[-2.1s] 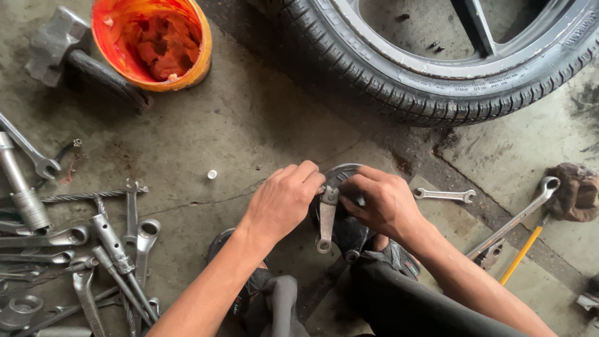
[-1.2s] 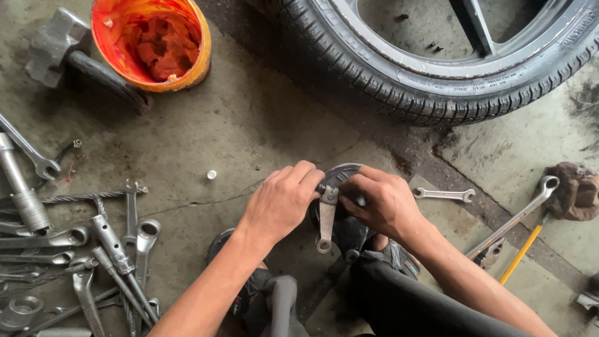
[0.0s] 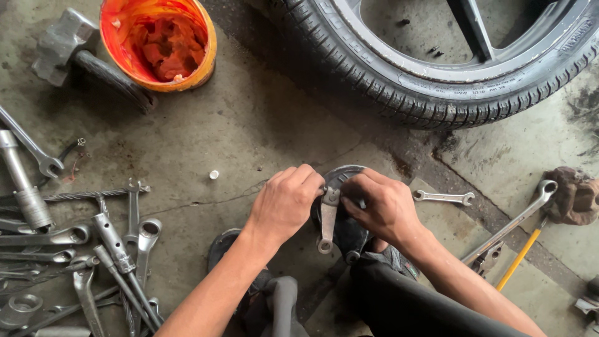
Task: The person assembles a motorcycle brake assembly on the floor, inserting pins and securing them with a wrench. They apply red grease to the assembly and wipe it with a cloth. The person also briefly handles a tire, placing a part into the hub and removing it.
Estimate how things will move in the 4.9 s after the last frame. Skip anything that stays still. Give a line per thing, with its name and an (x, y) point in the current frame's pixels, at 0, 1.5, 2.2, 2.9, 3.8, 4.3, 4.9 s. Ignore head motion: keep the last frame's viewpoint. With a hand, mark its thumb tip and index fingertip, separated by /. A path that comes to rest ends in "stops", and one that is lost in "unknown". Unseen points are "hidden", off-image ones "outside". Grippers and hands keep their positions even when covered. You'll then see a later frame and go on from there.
black brake plate with metal lever: (344, 212) (343, 212) (358, 215) stops
pink and orange cloth: hidden hidden hidden hidden (337, 81) (399, 181) (394, 181)
thin metal bolt: (322, 189) hidden (287, 168) (296, 163) stops
left hand: (319, 190)/(317, 186) (315, 189)/(323, 182) (285, 174)/(283, 163) (219, 154)/(201, 124) (347, 110)/(362, 72) unknown
right hand: (345, 199)/(348, 189) (346, 201)/(347, 189) (387, 175)/(392, 165) (374, 237)/(383, 223) (338, 138)/(340, 78) (411, 182)/(392, 156) (437, 168)/(389, 153)

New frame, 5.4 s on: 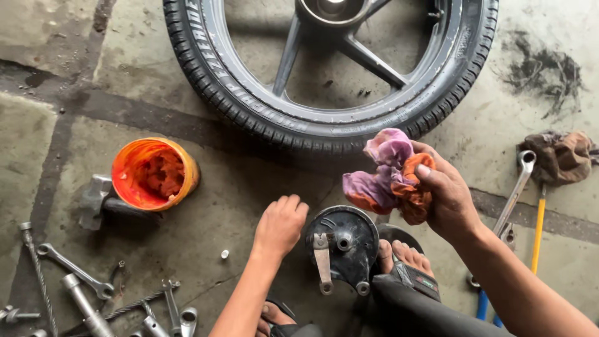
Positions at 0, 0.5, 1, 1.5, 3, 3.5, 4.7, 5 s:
pink and orange cloth: (389, 178) (336, 209) (359, 245) (349, 224) (455, 173) (445, 176) (377, 205) (368, 213)
small metal nut: hidden hidden (351, 182) (351, 182) (351, 182) (356, 177) (338, 199) (336, 199)
left hand: (298, 214)/(302, 209) (322, 191)/(326, 180) (336, 215)/(333, 202) (338, 208)/(338, 224) (351, 186)/(348, 181) (358, 191)/(363, 180) (356, 195)/(356, 180) (349, 194)/(345, 179)
right hand: (422, 165)/(402, 149) (329, 201)/(329, 195) (349, 221)/(342, 229) (347, 234)/(357, 223) (505, 142)/(467, 151) (487, 146)/(457, 147) (387, 185)/(376, 176) (376, 189)/(363, 183)

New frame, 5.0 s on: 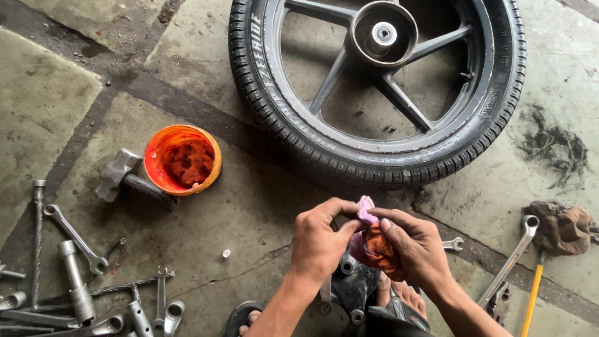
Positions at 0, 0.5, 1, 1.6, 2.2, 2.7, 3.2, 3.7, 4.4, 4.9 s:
pink and orange cloth: (374, 243) (374, 244) (396, 251) (374, 245) (411, 326) (460, 262) (494, 293) hidden hidden hidden
thin metal bolt: hidden hidden hidden hidden hidden hidden hidden (292, 244) (302, 244) (309, 244)
left hand: (361, 221)/(360, 206) (367, 228)/(364, 225) (363, 223)/(364, 218) (364, 232)/(366, 232) (332, 224)/(335, 218) (333, 237)/(337, 232) (313, 237)/(316, 231) (308, 242)/(311, 236) (300, 235)/(303, 231) (307, 248)/(308, 234)
right hand: (384, 222)/(372, 214) (375, 227)/(374, 227) (417, 239)/(408, 240) (381, 243)/(375, 236) (410, 323)/(399, 297) (380, 258)/(376, 243) (475, 294)/(489, 266) (473, 303)/(485, 285) (308, 267)/(309, 242) (331, 251)/(323, 242)

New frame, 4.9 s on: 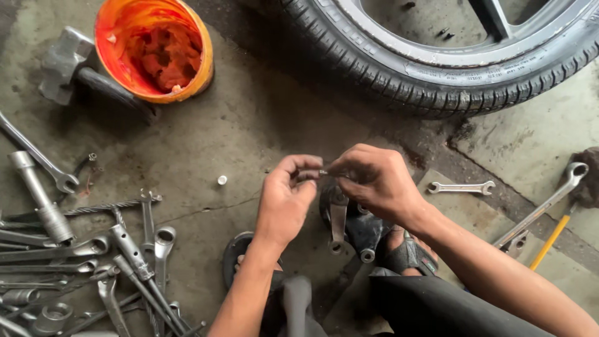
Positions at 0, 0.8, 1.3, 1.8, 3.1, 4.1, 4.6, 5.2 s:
black brake plate with metal lever: (358, 217) (361, 204) (348, 190) (347, 190) (348, 190) (342, 182) stops
thin metal bolt: (319, 172) (319, 188) (309, 176) (311, 175) (312, 174) (307, 177) hidden hidden
small metal nut: hidden hidden hidden hidden hidden (276, 164) (341, 187) hidden
left hand: (317, 177)/(319, 160) (308, 189)/(311, 181) (296, 177)/(300, 170) (306, 172)/(302, 172) (307, 176)/(307, 172) (277, 168)/(287, 154) (332, 195)/(341, 175) (328, 194)/(336, 169)
right hand: (344, 181)/(336, 171) (385, 205)/(394, 196) (374, 189)/(383, 172) (372, 189)/(381, 173) (371, 189)/(379, 173) (377, 172)/(383, 146) (350, 199)/(345, 177) (343, 192)/(341, 179)

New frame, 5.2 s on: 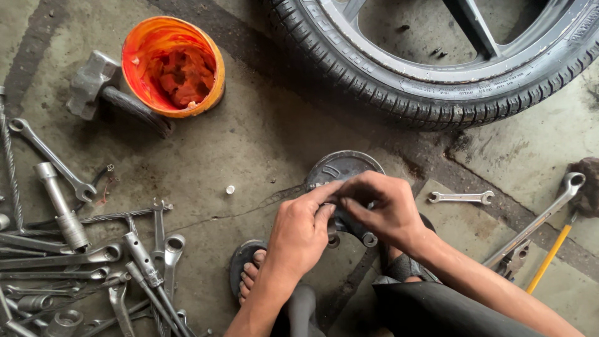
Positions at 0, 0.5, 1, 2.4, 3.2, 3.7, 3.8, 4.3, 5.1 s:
left hand: (331, 203)/(339, 180) (312, 191)/(313, 174) (315, 189)/(316, 176) (315, 189)/(315, 178) (314, 189)/(311, 182) stops
right hand: (345, 202)/(343, 190) (346, 186)/(344, 176) (340, 184)/(342, 175) (342, 189)/(337, 174) (342, 190)/(338, 178) stops

